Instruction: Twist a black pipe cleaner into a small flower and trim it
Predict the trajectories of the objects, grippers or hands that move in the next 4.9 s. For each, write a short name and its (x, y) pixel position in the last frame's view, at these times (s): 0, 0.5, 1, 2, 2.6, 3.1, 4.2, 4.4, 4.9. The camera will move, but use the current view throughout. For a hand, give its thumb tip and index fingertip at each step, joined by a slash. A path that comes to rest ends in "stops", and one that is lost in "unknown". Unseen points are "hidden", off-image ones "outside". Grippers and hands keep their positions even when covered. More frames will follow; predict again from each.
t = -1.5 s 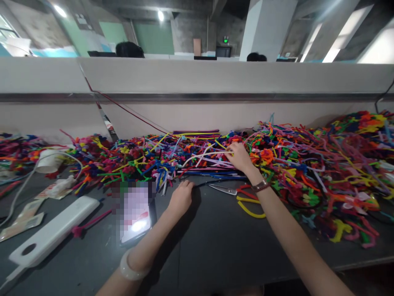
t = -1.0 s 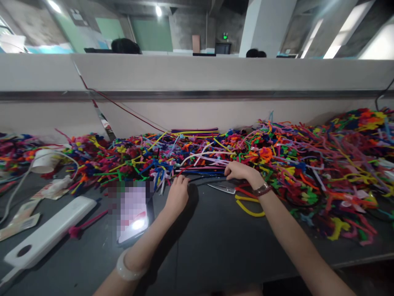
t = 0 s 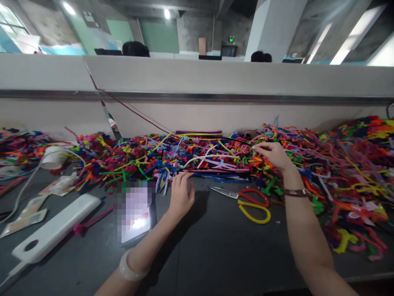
black pipe cleaner: (239, 141) (220, 157) (215, 174) (211, 167) (212, 166) (205, 177) (210, 172) (210, 170) (206, 169)
left hand: (191, 184)/(193, 174) (193, 184)/(195, 172) (202, 190)/(207, 187) (197, 186)/(200, 186) stops
right hand: (254, 148)/(252, 154) (243, 156)/(241, 159) (230, 167)/(227, 168) (230, 160)/(224, 152) (234, 157)/(228, 144) (213, 179)/(198, 166) (230, 165)/(225, 166) (223, 167)/(217, 162) (217, 169)/(209, 159)

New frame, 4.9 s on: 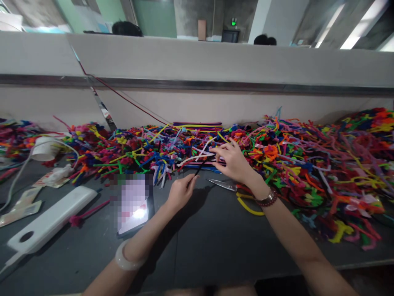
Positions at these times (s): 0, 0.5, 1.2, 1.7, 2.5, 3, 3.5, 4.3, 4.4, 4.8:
black pipe cleaner: (205, 162) (204, 169) (208, 170) (209, 169) (203, 173) (204, 175) (203, 177) (204, 176) (204, 176) (210, 166)
left hand: (196, 179)/(198, 178) (198, 181)/(200, 182) (197, 180)/(199, 180) (196, 180)/(200, 178) (200, 184)/(194, 163) (200, 184)/(194, 163) (199, 183)/(195, 164) (201, 186)/(196, 163) (201, 185)/(195, 162) (198, 186)/(193, 161)
right hand: (216, 162)/(208, 152) (211, 170)/(197, 158) (221, 166)/(209, 150) (222, 167)/(219, 168) (212, 171)/(210, 173) (209, 174)/(209, 177) (209, 176)/(208, 178) (210, 175)/(209, 177) (211, 173)/(210, 176) (223, 163)/(218, 163)

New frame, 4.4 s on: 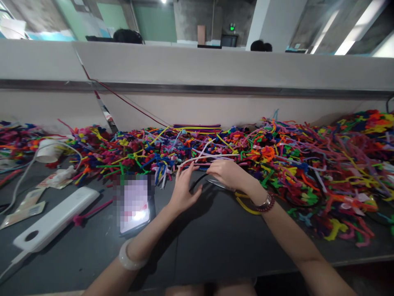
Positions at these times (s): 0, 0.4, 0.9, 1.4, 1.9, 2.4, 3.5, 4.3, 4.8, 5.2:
black pipe cleaner: (204, 176) (209, 167) (207, 171) (213, 169) (206, 160) (191, 171) (184, 169) (192, 174) (203, 174) (188, 191)
scissors with red and yellow handles: (237, 192) (237, 192) (237, 192) (237, 192) (237, 192) (237, 192) (237, 192) (237, 192) (236, 189) (242, 183)
left hand: (201, 185)/(195, 163) (198, 186)/(193, 162) (202, 184)/(201, 172) (201, 186)/(201, 191) (200, 185)/(198, 192) (193, 177)/(194, 184) (187, 173)/(189, 180) (205, 189)/(204, 200) (205, 185)/(205, 195) (213, 189)/(216, 188)
right hand: (210, 174)/(209, 176) (221, 163)/(217, 164) (217, 169)/(212, 171) (230, 162)/(230, 165) (227, 159)/(228, 162) (231, 158)/(221, 148) (238, 153)/(231, 147) (222, 161)/(212, 151) (232, 195)/(228, 182) (221, 190)/(215, 193)

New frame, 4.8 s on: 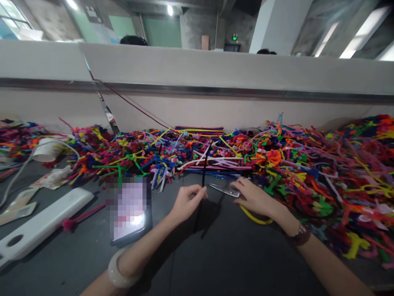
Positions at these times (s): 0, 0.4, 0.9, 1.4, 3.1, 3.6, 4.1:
black pipe cleaner: (204, 178) (187, 196) (192, 205) (222, 199) (233, 183) stops
scissors with red and yellow handles: (240, 196) (245, 188) stops
left hand: (206, 190)/(206, 201) (215, 194)/(218, 194) (208, 203)/(212, 200) (207, 244)/(230, 220) (211, 201)/(210, 194) stops
right hand: (236, 201)/(231, 187) (224, 196)/(217, 200) (231, 192)/(227, 190) (249, 171)/(249, 169) unknown

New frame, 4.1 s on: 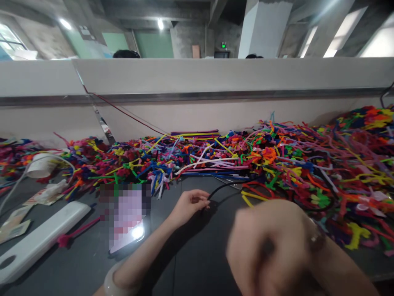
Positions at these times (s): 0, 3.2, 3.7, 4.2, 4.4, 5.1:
black pipe cleaner: (233, 183) (239, 191) (239, 184) (226, 178) (233, 172) (243, 182)
left hand: (211, 203)/(210, 197) (209, 205)/(212, 206) (208, 204)/(211, 204) (209, 202)/(210, 201) (211, 204)/(213, 203) (212, 208)/(213, 209)

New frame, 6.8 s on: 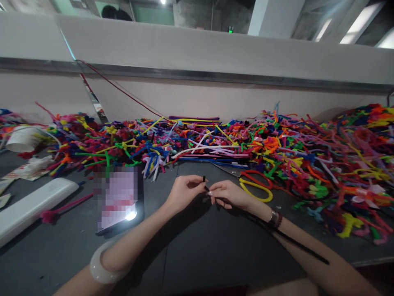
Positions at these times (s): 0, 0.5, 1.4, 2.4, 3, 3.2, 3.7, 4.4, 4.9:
black pipe cleaner: (265, 224) (265, 219) (273, 222) (272, 221) (267, 207) (267, 209) (275, 228) (278, 222) (281, 214)
left hand: (206, 185)/(208, 183) (204, 188)/(214, 189) (210, 193)/(212, 192) (212, 190)/(210, 194) (211, 191)/(213, 194) (212, 194)/(213, 197) (212, 192)/(209, 200) (212, 196)/(217, 191) (212, 197)/(215, 199)
right hand: (210, 194)/(209, 195) (212, 187)/(212, 195) (214, 191)/(215, 197) (212, 195)/(216, 199) (217, 195)/(217, 202) (217, 197)/(215, 204) (211, 197)/(214, 200) (216, 196)/(219, 200) (217, 198)/(217, 202)

